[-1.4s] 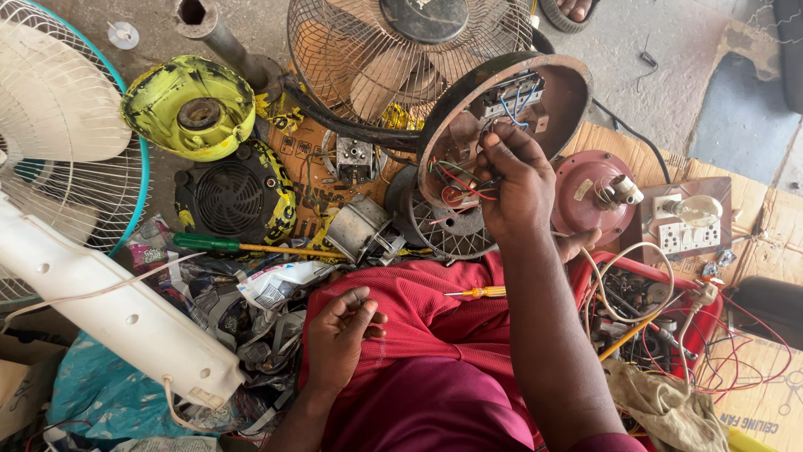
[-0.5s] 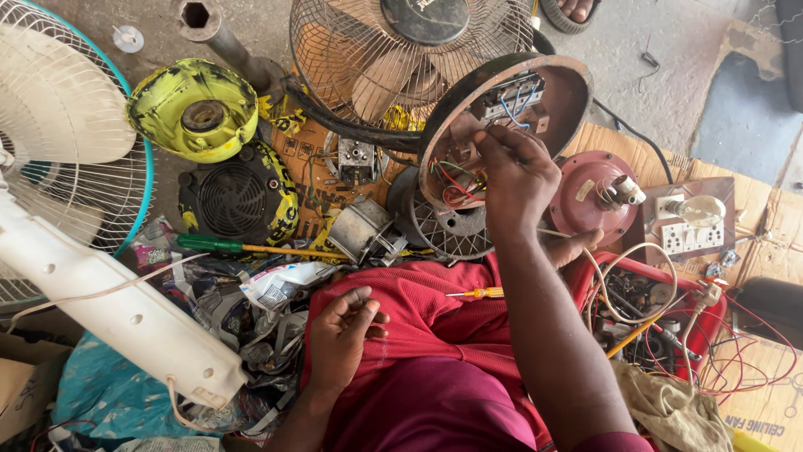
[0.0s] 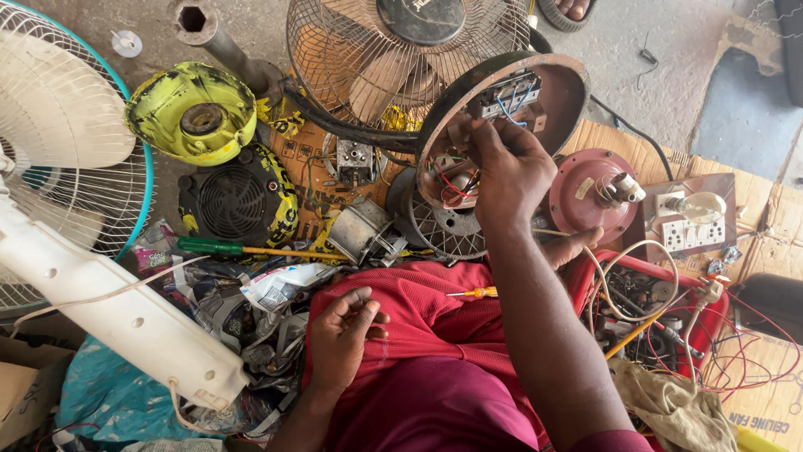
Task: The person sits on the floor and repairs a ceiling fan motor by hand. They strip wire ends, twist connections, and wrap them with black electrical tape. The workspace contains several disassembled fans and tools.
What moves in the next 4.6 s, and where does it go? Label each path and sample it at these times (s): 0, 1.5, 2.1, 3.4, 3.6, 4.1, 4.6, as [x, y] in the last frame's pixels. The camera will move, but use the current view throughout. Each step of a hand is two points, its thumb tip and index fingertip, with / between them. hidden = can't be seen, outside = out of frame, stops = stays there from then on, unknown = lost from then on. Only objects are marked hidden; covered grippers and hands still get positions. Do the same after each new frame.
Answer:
white power cord: [637, 246] [637, 246] [637, 246] [608, 267] [525, 288] [489, 329] [601, 349]
left hand: [371, 306]/[371, 290] [370, 303]/[372, 287] [371, 301]/[372, 285] [510, 233]/[540, 243] [165, 141]/[188, 169] [437, 304]/[442, 298] [486, 321]/[481, 322]
right hand: [486, 122]/[485, 122] [503, 132]/[497, 131] [521, 124]/[517, 126] [689, 294]/[687, 282] [741, 387]/[743, 365] [608, 328]/[591, 297] [480, 298]/[467, 288]

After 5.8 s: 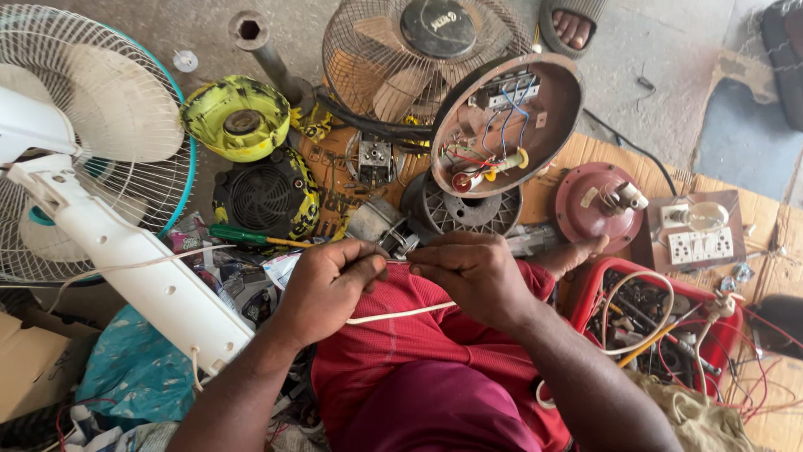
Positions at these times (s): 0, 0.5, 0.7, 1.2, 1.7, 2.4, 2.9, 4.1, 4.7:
white power cord: [404, 314] [401, 312] [405, 310] [416, 311] [425, 297] [468, 275] [436, 300] [450, 284] [459, 262]
left hand: [378, 263]/[387, 263] [393, 252]/[395, 249] [402, 238]/[399, 240] [417, 180]/[423, 179] [429, 173]/[429, 175] [448, 175]/[443, 180] [455, 170]/[458, 185] [449, 204]/[448, 201] [437, 166]/[437, 165]
right hand: [416, 267]/[411, 255] [411, 244]/[408, 235] [414, 233]/[414, 224] [460, 182]/[456, 155] [489, 173]/[491, 162] [488, 174]/[486, 155] [482, 186]/[478, 176] [547, 152]/[547, 144] [542, 152]/[544, 131]

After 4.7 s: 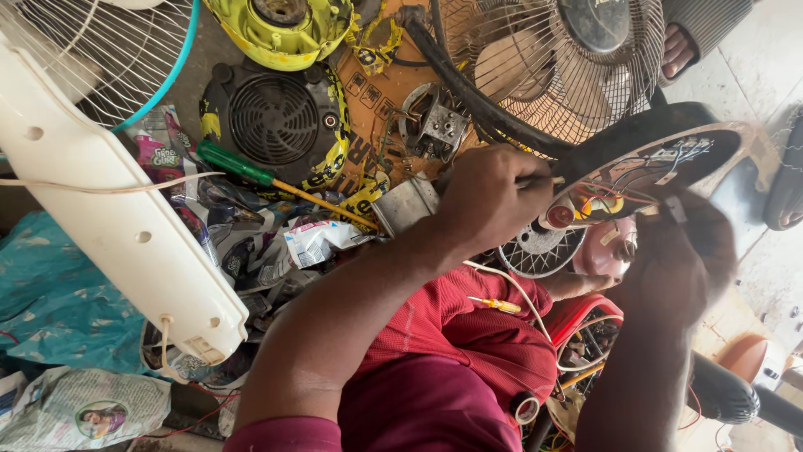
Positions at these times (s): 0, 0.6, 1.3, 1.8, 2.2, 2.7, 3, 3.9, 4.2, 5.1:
white power cord: [502, 275] [489, 276] [482, 277] [479, 244] [467, 264] [516, 332] [612, 266] [644, 245] [641, 295] [643, 245]
left hand: [551, 180]/[545, 175] [562, 179]/[557, 180] [514, 193]/[506, 193] [493, 146]/[492, 138] [441, 194]/[442, 192] [631, 294]/[643, 263] [586, 223]/[579, 217] [571, 148]/[597, 130] [601, 261]/[598, 239] [647, 249]/[664, 212]
right hand: [666, 208]/[677, 187] [577, 196]/[577, 189] [616, 215]/[619, 204] [674, 265]/[671, 253] [719, 309]/[716, 302] [700, 373]/[692, 358] [625, 308]/[660, 267] [666, 322]/[663, 310] [735, 385]/[734, 368] [611, 271]/[639, 241]

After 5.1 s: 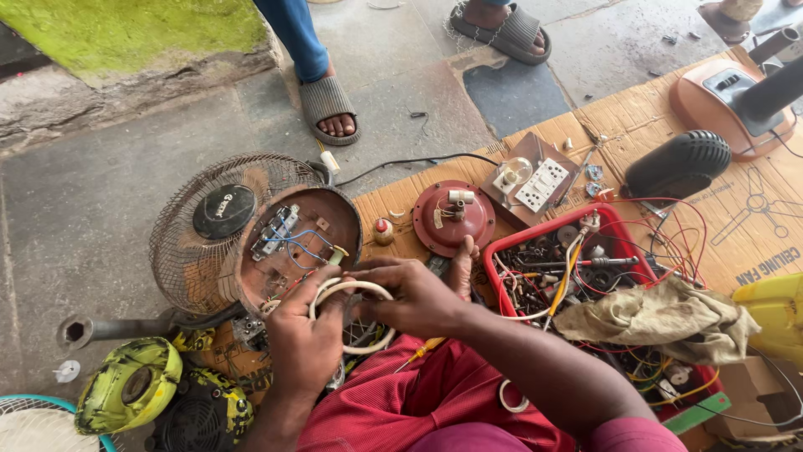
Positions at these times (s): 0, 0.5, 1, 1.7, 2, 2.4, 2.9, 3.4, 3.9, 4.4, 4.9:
white power cord: [351, 285] [346, 285] [336, 274] [328, 335] [298, 313] [364, 340] [408, 328] [405, 379] [339, 354] [312, 365] [246, 325]
left hand: [346, 290]/[332, 265] [329, 304]/[337, 296] [321, 298]/[332, 306] [286, 336]/[286, 323] [308, 325]/[315, 318] [318, 310]/[325, 308] [335, 320]/[360, 315] [330, 317]/[356, 306] [217, 313]/[217, 287] [215, 337]/[250, 301] [247, 364]/[284, 355]
right hand: [361, 313]/[347, 286] [354, 299]/[337, 257] [395, 270]/[385, 248] [361, 306]/[365, 293] [332, 340]/[341, 344] [424, 363]/[426, 375] [496, 353]/[485, 314] [439, 399]/[437, 417] [459, 380]/[440, 359] [387, 372]/[369, 379] [352, 399]/[376, 413]

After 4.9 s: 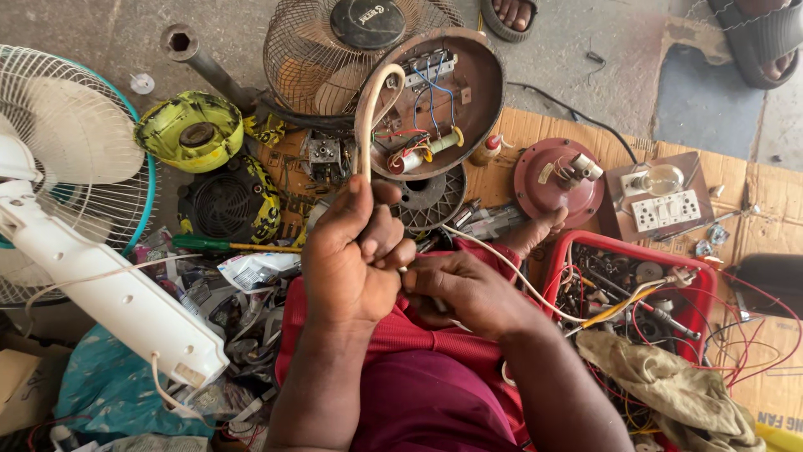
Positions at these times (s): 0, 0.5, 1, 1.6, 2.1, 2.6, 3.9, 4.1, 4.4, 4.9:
white power cord: [364, 144] [318, 140] [309, 136] [427, 133] [311, 199] [321, 159] [290, 169] [288, 170] [287, 170] [279, 173]
left hand: [350, 181]/[385, 196] [308, 181]/[339, 195] [294, 169]/[333, 189] [344, 182]/[347, 177] [254, 285]/[264, 283] [307, 173]/[292, 148] [443, 159]/[449, 150] [435, 147]/[438, 146] [418, 132]/[419, 137] [367, 148]/[368, 142]
right hand: [409, 277]/[421, 303] [406, 318]/[403, 333] [405, 294]/[398, 326] [645, 274]/[637, 255] [456, 123]/[451, 112] [411, 148]/[399, 133] [470, 181]/[468, 182] [465, 177]/[461, 164] [438, 184]/[436, 176] [460, 143]/[454, 124]

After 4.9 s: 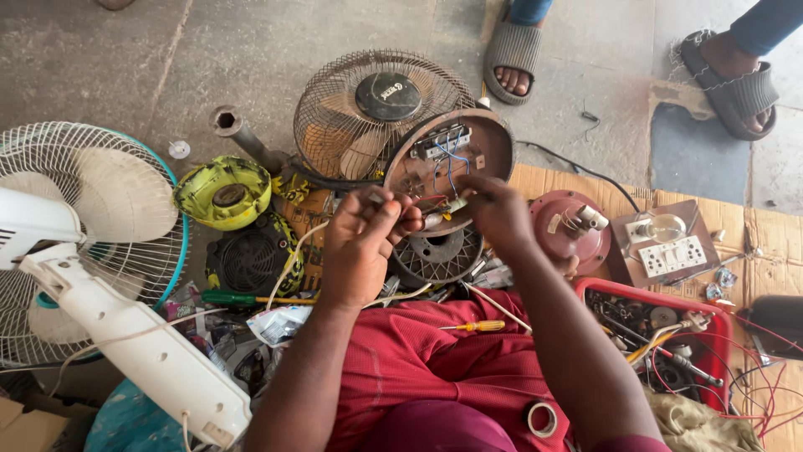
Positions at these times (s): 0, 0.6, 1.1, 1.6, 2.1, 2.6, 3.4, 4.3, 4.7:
white power cord: [311, 231] [313, 231] [315, 216] [320, 214] [319, 211] [322, 215] [317, 219] stops
left hand: [388, 207]/[390, 202] [398, 217]/[402, 215] [413, 224]/[413, 222] [418, 230]/[422, 230] [414, 235]/[417, 232] [415, 236]/[420, 238] stops
right hand: [467, 195]/[460, 178] [424, 215]/[421, 208] [429, 234]/[427, 225] [430, 237]/[433, 232] [446, 239]/[441, 229] [422, 239]/[418, 244] [429, 241]/[416, 240] [428, 256]/[432, 248] [424, 265]/[430, 246]

